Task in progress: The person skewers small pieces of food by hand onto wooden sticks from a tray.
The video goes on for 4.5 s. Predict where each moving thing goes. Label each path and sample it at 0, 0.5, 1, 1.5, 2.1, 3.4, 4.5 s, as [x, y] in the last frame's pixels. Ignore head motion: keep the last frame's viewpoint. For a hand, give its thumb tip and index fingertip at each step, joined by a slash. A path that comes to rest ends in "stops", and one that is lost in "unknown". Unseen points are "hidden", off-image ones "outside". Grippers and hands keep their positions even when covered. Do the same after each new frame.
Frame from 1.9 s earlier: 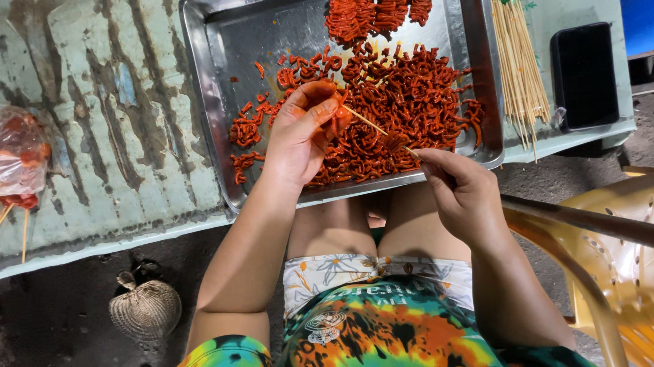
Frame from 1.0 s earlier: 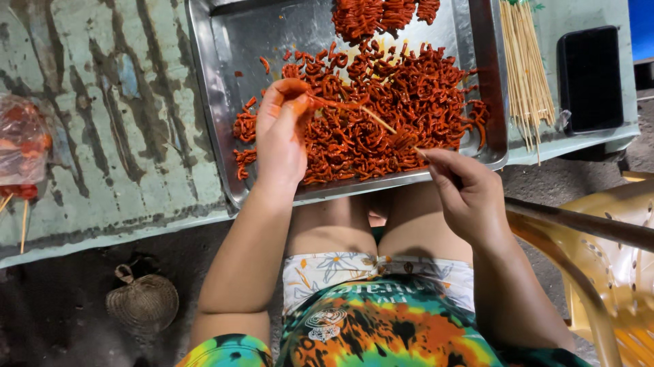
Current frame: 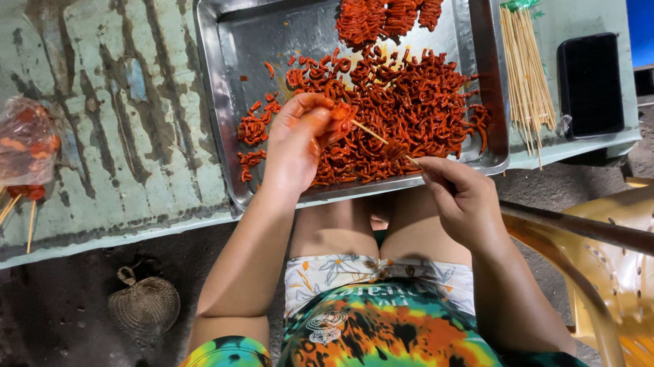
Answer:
wooden skewer with red intestines: [389, 146] [389, 145] [375, 143] [371, 134] [407, 116] [390, 149] [386, 149]
red marinated intestine strip: [342, 114] [346, 117] [376, 138] [376, 130] hidden hidden hidden
left hand: [324, 113]/[325, 103] [332, 122]/[329, 109] [366, 141]/[365, 127] [376, 137]/[364, 115] [380, 153]/[373, 148] [335, 127]/[331, 109] [332, 128]/[330, 117]
right hand: [428, 175]/[420, 160] [427, 177]/[420, 161] [419, 179]/[411, 162] [406, 167]/[402, 153] [437, 154]/[433, 145] [432, 178]/[430, 168] [427, 176]/[427, 165]

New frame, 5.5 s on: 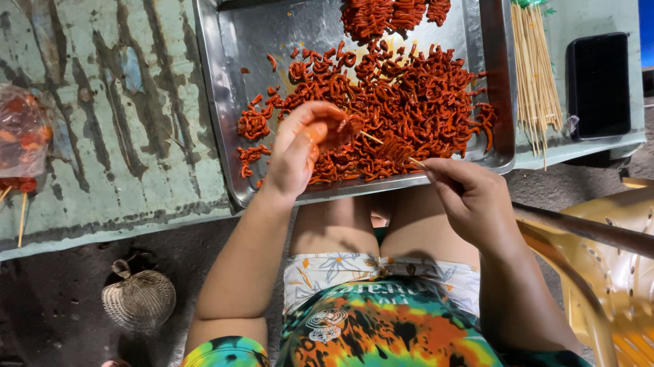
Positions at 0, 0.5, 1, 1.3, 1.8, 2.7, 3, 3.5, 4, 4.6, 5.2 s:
wooden skewer with red intestines: [389, 147] [391, 149] [386, 148] [378, 147] [382, 135] [379, 140] [378, 140] [373, 142] [375, 138] [399, 112] [413, 118]
red marinated intestine strip: [345, 126] [347, 133] [352, 127] [367, 135] [329, 115] [337, 117] [342, 115] [361, 130] [367, 128] hidden hidden
left hand: [334, 130]/[338, 114] [334, 128]/[335, 118] [341, 131]/[339, 119] [363, 143]/[363, 127] [314, 121]/[311, 105] [320, 118]/[321, 104] [326, 117]/[325, 106] [351, 131]/[353, 119] [365, 131]/[363, 117] [364, 150]/[372, 132] [311, 105]/[308, 98]
right hand: [431, 176]/[430, 163] [431, 176]/[428, 165] [425, 178]/[423, 166] [419, 178]/[416, 167] [423, 171]/[419, 159] [421, 171]/[417, 160] [420, 171]/[417, 159] [414, 172]/[411, 161] [411, 169]/[408, 157] [435, 153]/[431, 143] [447, 157]/[443, 149]

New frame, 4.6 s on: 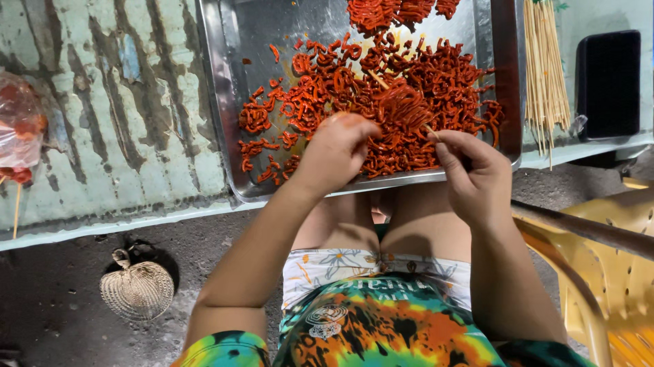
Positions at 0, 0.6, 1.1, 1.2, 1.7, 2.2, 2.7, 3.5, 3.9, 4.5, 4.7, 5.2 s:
wooden skewer with red intestines: [403, 104] [417, 111] [418, 113] [416, 112] [412, 112] [391, 120] [387, 126] [401, 113] [395, 124] [392, 131] [392, 132] [386, 127]
red marinated intestine strip: hidden [322, 91] [298, 107] [319, 128] hidden hidden hidden hidden hidden hidden hidden hidden
red marinated intestine strip: hidden hidden hidden hidden hidden [343, 88] [348, 101] hidden hidden hidden hidden hidden
red marinated intestine strip: hidden hidden hidden hidden hidden hidden hidden hidden [359, 92] [358, 105] [362, 108] [381, 112]
left hand: [366, 143]/[375, 125] [312, 95]/[310, 89] [297, 93]/[299, 83] [317, 111]/[319, 101] [333, 78]/[330, 75] [336, 87]/[333, 76] [338, 99]/[339, 84] [348, 122]/[350, 114] [336, 101]/[340, 91] [342, 106]/[342, 93] [349, 112]/[349, 96] [373, 118]/[373, 101]
right hand: [438, 147]/[434, 137] [450, 151]/[446, 143] [450, 154]/[448, 144] [450, 154]/[447, 144] [445, 155]/[443, 144] [432, 159]/[428, 147] [428, 161]/[424, 150] [436, 156]/[429, 145] [433, 163]/[429, 151] [434, 167]/[431, 154] [434, 167]/[430, 154] [426, 164]/[423, 152]

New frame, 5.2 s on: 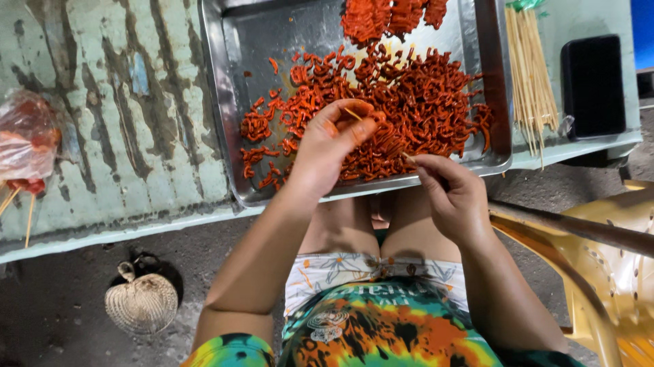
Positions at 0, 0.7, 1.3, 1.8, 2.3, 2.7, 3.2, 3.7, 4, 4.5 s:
wooden skewer with red intestines: [380, 136] [368, 131] [412, 107] [445, 118] [410, 133] [403, 136] [402, 140] [396, 133] [430, 117] [452, 122]
red marinated intestine strip: [375, 121] [359, 122] hidden hidden hidden hidden hidden hidden hidden hidden
red marinated intestine strip: hidden hidden hidden hidden [373, 110] [370, 108] [384, 120] [386, 118] hidden hidden
left hand: [367, 128]/[367, 112] [377, 139]/[373, 124] [370, 135]/[368, 111] [379, 121]/[381, 115] [361, 109]/[366, 99] [360, 113]/[361, 102] [377, 125]/[378, 112] [394, 130]/[391, 108] [390, 166]/[409, 130] [368, 117]/[386, 101]
right hand: [420, 170]/[417, 159] [398, 171]/[393, 161] [428, 148]/[423, 132] [464, 162]/[459, 146] [448, 172]/[442, 154] [443, 175]/[436, 156] [440, 176]/[432, 157] [431, 167]/[426, 154] [459, 158]/[455, 144] [476, 161]/[474, 148]

